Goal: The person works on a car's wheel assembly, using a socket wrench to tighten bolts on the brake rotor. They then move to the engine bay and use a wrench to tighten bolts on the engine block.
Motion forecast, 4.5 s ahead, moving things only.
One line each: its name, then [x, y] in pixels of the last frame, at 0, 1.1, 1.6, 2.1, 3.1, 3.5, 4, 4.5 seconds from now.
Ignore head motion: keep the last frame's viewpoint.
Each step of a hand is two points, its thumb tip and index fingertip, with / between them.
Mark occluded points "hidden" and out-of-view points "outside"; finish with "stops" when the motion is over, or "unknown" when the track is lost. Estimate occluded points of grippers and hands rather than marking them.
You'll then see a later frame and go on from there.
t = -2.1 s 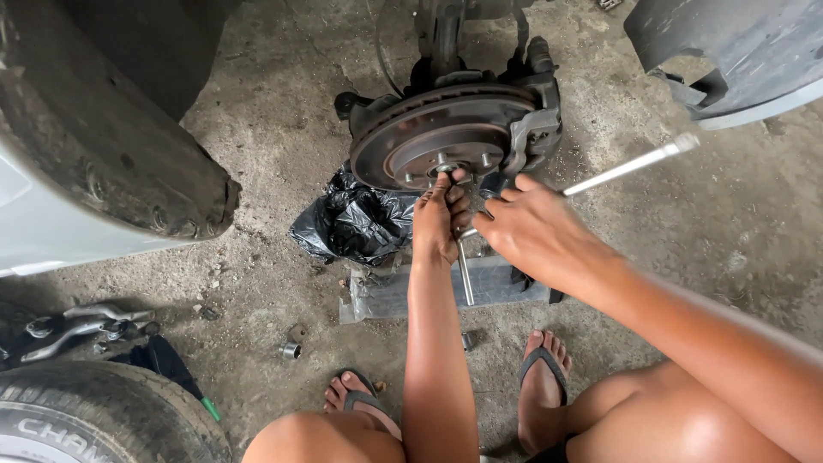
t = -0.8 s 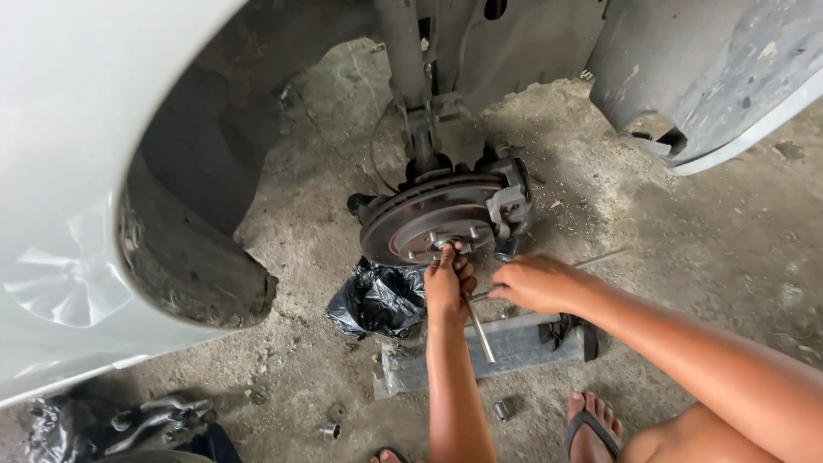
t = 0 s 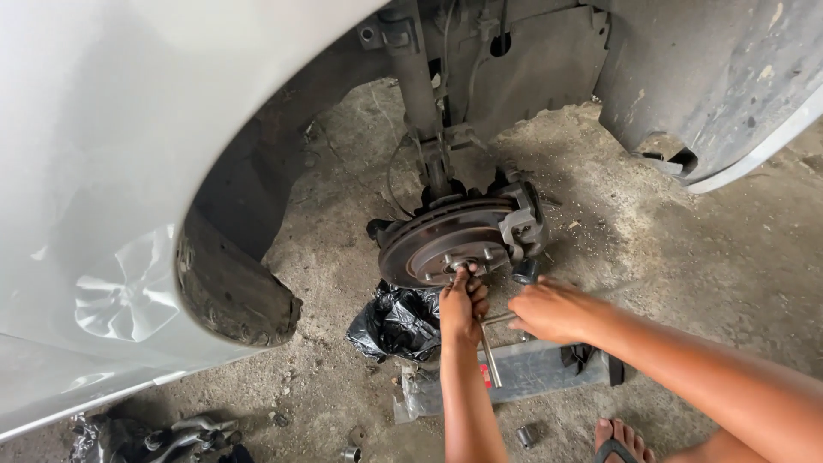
T-handle socket wrench: [547, 307] [554, 299] [554, 302] [545, 312] [561, 299] stops
right hand: [517, 324]/[529, 328] [510, 319]/[526, 332] [516, 319]/[530, 332] [524, 324]/[538, 332] [519, 310]/[524, 315] stops

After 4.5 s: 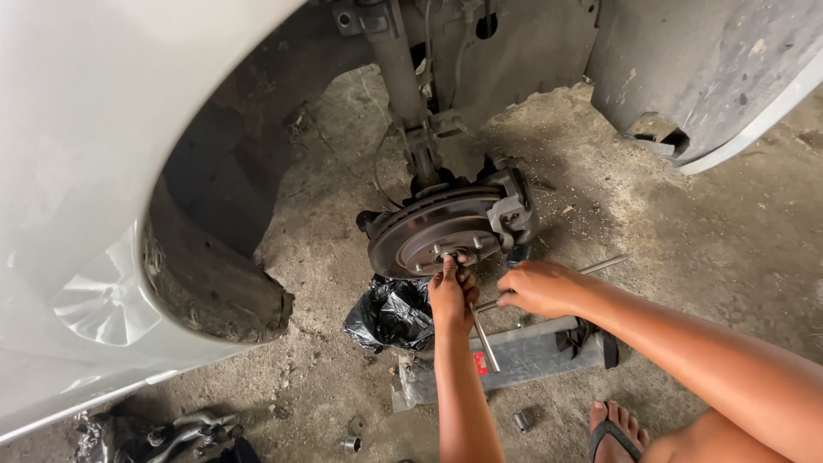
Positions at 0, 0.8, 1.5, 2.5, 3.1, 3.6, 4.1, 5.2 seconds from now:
T-handle socket wrench: [545, 286] [550, 278] [546, 290] [549, 292] [525, 296] [520, 298] [529, 296] [521, 303]
right hand: [507, 298]/[510, 304] [505, 313]/[524, 314] [516, 307]/[526, 311] [506, 309]/[522, 316] [524, 317]/[533, 317] [515, 320]/[527, 322] [524, 310]/[529, 308] [503, 336]/[518, 328]

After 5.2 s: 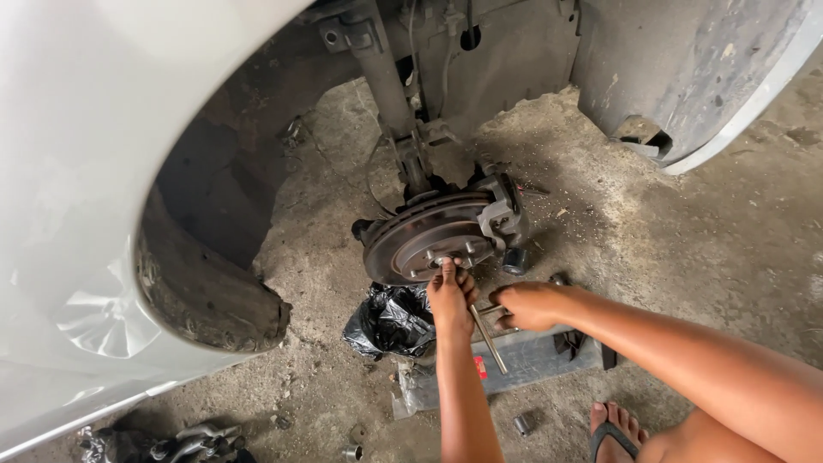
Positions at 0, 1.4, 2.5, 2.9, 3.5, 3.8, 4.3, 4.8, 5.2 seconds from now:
T-handle socket wrench: [517, 301] [549, 292] [521, 298] [544, 297] [538, 301] [548, 303] [566, 343] [595, 346] [544, 403]
left hand: [446, 258]/[462, 261] [443, 255]/[465, 262] [449, 257]/[465, 262] [445, 258]/[462, 264] [448, 260]/[466, 265] [448, 261]/[462, 266] [482, 312]/[491, 315] [470, 379]/[473, 380] [479, 394]/[480, 389]
right hand: [501, 334]/[515, 326] [506, 316]/[522, 316] [518, 317]/[527, 319] [500, 316]/[518, 323] [508, 316]/[519, 318] [498, 323]/[512, 327] [546, 361]/[563, 367] [562, 361]/[571, 371] [537, 398]/[537, 401]

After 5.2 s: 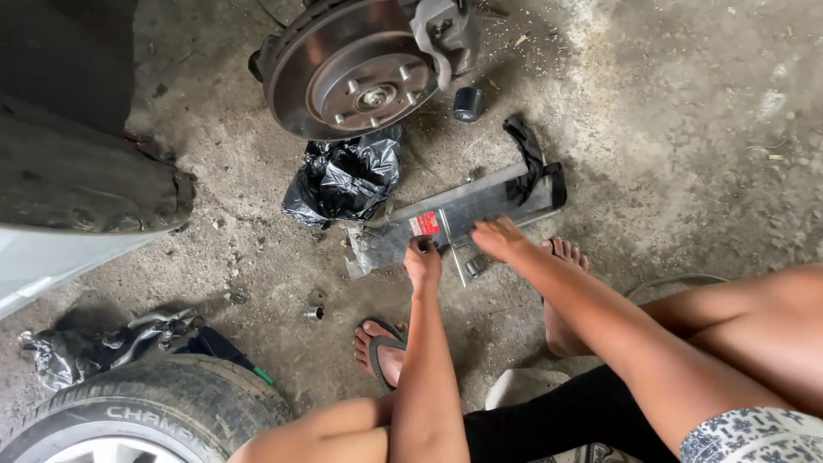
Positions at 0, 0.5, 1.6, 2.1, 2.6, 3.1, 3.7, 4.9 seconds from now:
T-handle socket wrench: [491, 243] [486, 248] [487, 241] [490, 234] [502, 148] outside hidden hidden
black rag: [534, 165] [524, 170] [429, 243] [422, 235] [374, 194] hidden hidden hidden
left hand: [428, 244]/[429, 240] [430, 240]/[433, 236] [415, 232]/[418, 238] [385, 216]/[402, 214] [414, 116]/[395, 119] outside unknown
right hand: [484, 240]/[484, 244] [513, 201]/[515, 196] [473, 246]/[466, 244] [457, 241]/[453, 232] [412, 154]/[429, 144] outside/[410, 23] unknown

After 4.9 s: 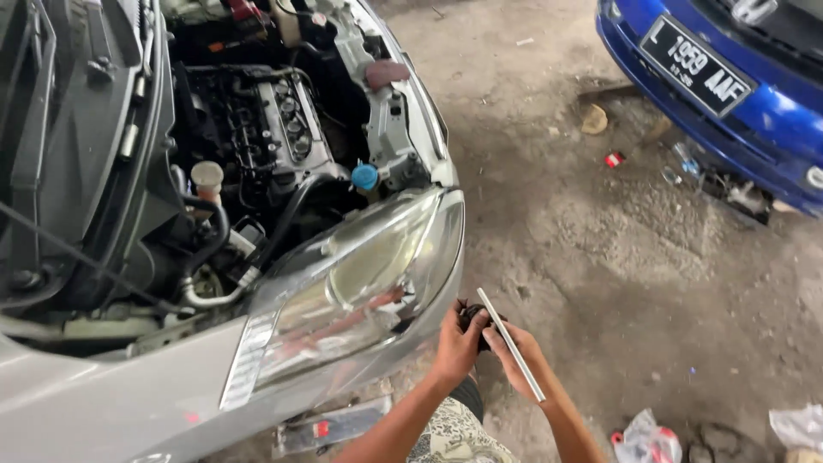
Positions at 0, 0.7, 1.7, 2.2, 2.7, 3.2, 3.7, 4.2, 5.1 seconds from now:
T-handle socket wrench: [505, 342] [521, 162] [476, 33] [435, 26] [385, 53] [384, 80] [384, 85] [377, 85] [375, 80]
black rag: [476, 323] [496, 177] [469, 68] [415, 89] [402, 121] hidden hidden hidden hidden
left hand: [484, 306]/[479, 308] [483, 169]/[485, 165] [469, 60]/[477, 71] [413, 89]/[403, 87] [400, 114]/[394, 118] [396, 127]/[390, 133] stops
right hand: [484, 325]/[491, 348] [501, 156]/[520, 169] outside/[464, 11] outside/[432, 3] outside/[389, 1] [382, 24]/[391, 20] [386, 26]/[383, 40] [387, 30]/[387, 34] [384, 19]/[382, 28]

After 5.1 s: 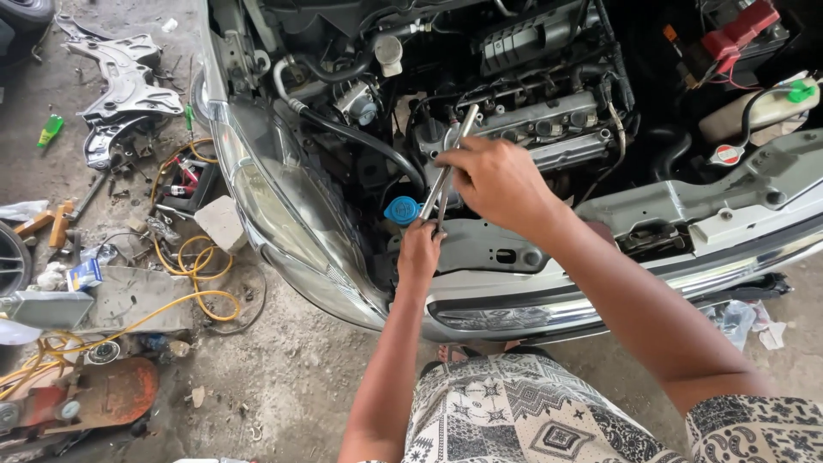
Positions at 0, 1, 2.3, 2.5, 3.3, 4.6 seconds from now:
right hand: [454, 170]/[443, 169] [441, 173]/[447, 146] [467, 196]/[429, 181] [450, 175]/[433, 179] [450, 173]/[443, 183] [460, 179]/[446, 180]

